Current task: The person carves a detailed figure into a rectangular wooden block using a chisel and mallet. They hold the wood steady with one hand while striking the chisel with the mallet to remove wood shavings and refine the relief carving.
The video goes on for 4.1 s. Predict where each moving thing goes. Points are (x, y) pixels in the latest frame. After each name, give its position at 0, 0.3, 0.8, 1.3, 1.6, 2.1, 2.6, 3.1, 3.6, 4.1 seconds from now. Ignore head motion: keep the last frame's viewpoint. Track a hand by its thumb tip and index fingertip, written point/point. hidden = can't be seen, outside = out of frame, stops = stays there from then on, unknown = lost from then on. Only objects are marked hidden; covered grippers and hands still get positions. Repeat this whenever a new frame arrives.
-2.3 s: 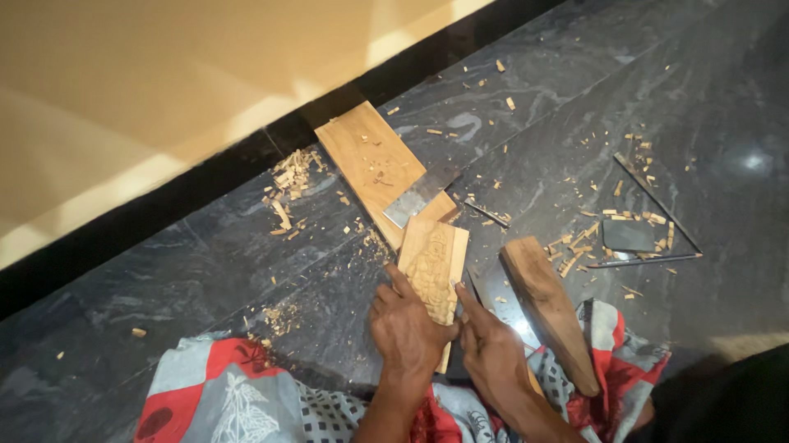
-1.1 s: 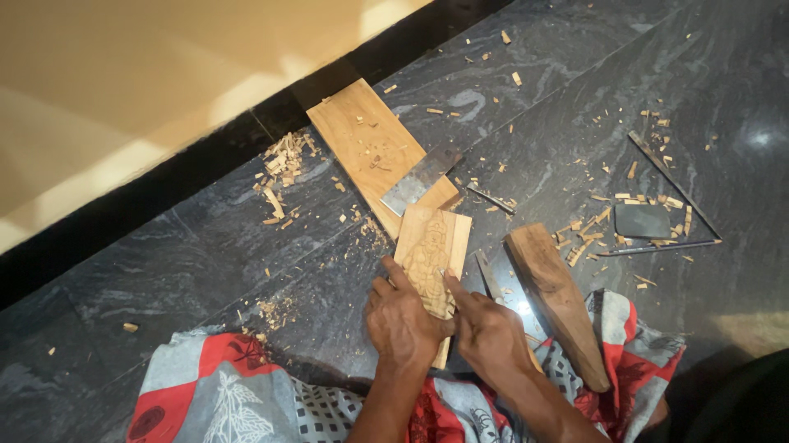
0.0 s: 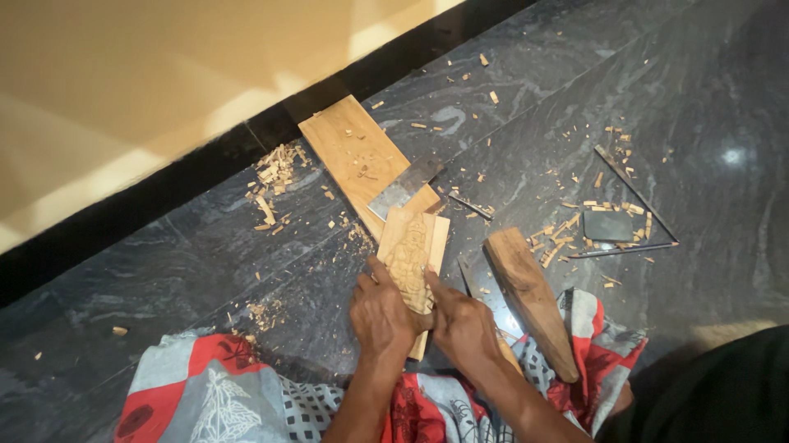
small thin metal carving chisel: (429, 281) (428, 280) (429, 281) (427, 281) (428, 280) (449, 278) (432, 282) (430, 282) (445, 279) (430, 281)
left hand: (431, 313)/(368, 256) (431, 313)/(365, 255) (428, 316)/(365, 255) (428, 315)/(363, 255) (427, 313)/(362, 254) (431, 315)/(364, 256) (433, 309)/(365, 255) (433, 312)/(364, 255) (436, 309)/(359, 253) (406, 275)/(369, 249)
right hand: (445, 306)/(430, 272) (448, 310)/(432, 272) (445, 312)/(428, 274) (445, 313)/(428, 273) (439, 318)/(428, 274) (453, 294)/(449, 263) (444, 305)/(435, 270) (443, 304)/(433, 272) (448, 300)/(445, 271) (438, 306)/(434, 275)

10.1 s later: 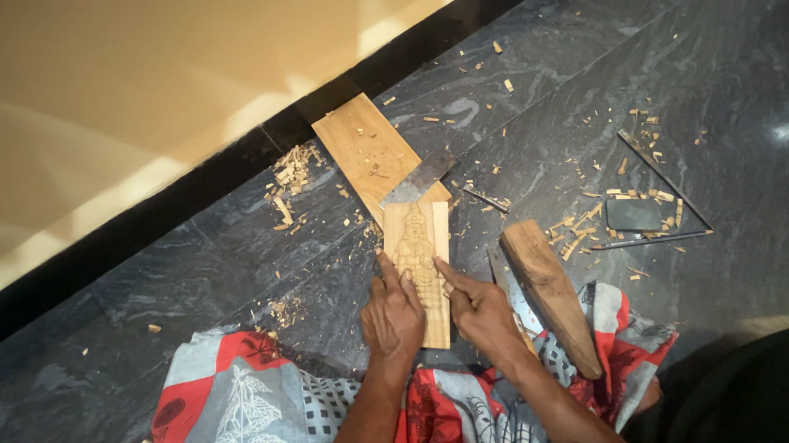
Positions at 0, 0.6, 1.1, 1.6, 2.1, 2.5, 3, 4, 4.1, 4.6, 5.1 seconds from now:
small thin metal carving chisel: (441, 269) (442, 269) (442, 267) (458, 267) (447, 265) (465, 254) (450, 263) (450, 265) (459, 280) (450, 272) (436, 265)
right hand: (456, 296)/(441, 267) (453, 285)/(436, 258) (452, 279)/(434, 256) (459, 282)/(454, 256) (465, 282)/(448, 258) (482, 266)/(464, 254) (470, 274)/(448, 261) (477, 280)/(451, 261) (491, 290)/(466, 280) (473, 290)/(451, 269) (458, 284)/(439, 263)

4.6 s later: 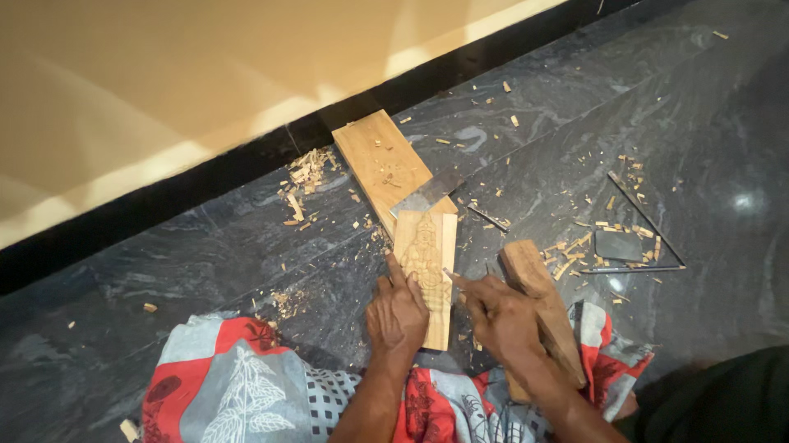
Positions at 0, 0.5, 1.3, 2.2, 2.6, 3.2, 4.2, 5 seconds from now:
small thin metal carving chisel: (452, 277) (440, 269) (442, 282) (467, 257) (477, 250) (481, 246) (487, 245) (557, 283)
right hand: (472, 295)/(455, 273) (458, 289)/(443, 267) (459, 292)/(442, 278) (469, 269)/(466, 243) (481, 264)/(479, 249) (489, 262)/(486, 245) (497, 255)/(490, 238) (564, 298)/(560, 266)

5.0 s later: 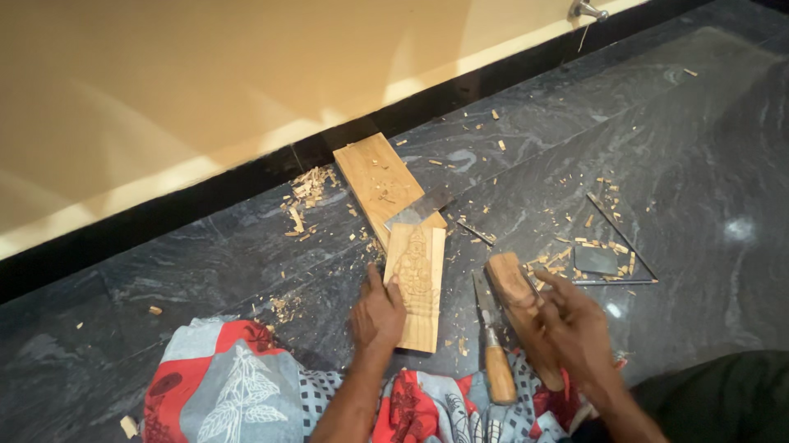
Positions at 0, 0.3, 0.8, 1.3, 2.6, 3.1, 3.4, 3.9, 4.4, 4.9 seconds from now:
carved wooden relief block: (414, 285) (410, 286) (439, 268) (461, 272) (458, 273) (453, 268) stops
left hand: (393, 280)/(366, 264) (412, 293)/(395, 267) (432, 285)/(422, 253) (450, 283)/(443, 241) (453, 288)/(440, 247) (431, 271)/(432, 244) (413, 258)/(428, 238) stops
right hand: (539, 301)/(536, 272) (536, 301)/(531, 270) (528, 303)/(521, 280) (517, 295)/(514, 276) (516, 303)/(514, 281) (517, 299)/(513, 280) (517, 298)/(514, 278) stops

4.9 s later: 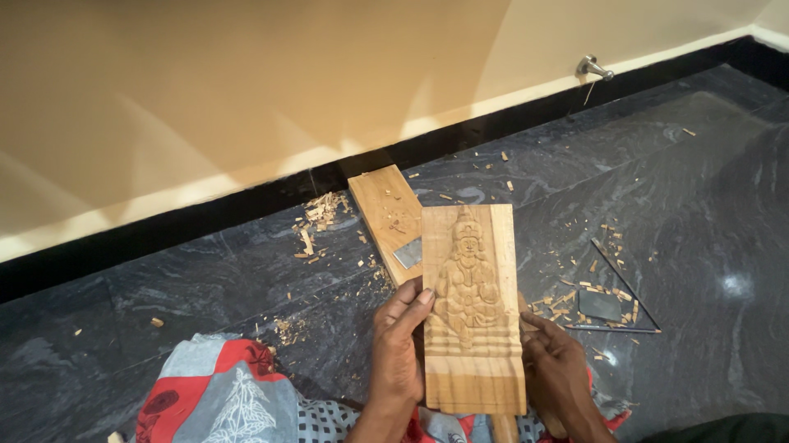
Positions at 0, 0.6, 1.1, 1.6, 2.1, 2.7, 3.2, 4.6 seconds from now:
carved wooden relief block: (471, 308) (469, 306) (419, 294) (399, 298) (406, 309) (412, 306) (418, 318) (419, 309)
small thin metal carving chisel: hidden hidden (477, 303) (481, 302) (421, 328) (436, 320) (441, 329) (424, 331)
left hand: (428, 295)/(444, 276) (424, 295)/(440, 276) (394, 301)/(393, 278) (364, 288)/(365, 277) (349, 287)/(356, 279) (338, 293)/(343, 284) (377, 284)/(364, 310) (372, 283)/(357, 305)
right hand: (524, 337)/(521, 319) (522, 334)/(518, 315) (463, 330)/(478, 299) (490, 313)/(483, 303) (429, 346)/(424, 322) (431, 336)/(436, 309) (443, 343)/(443, 321) (439, 351)/(428, 326)

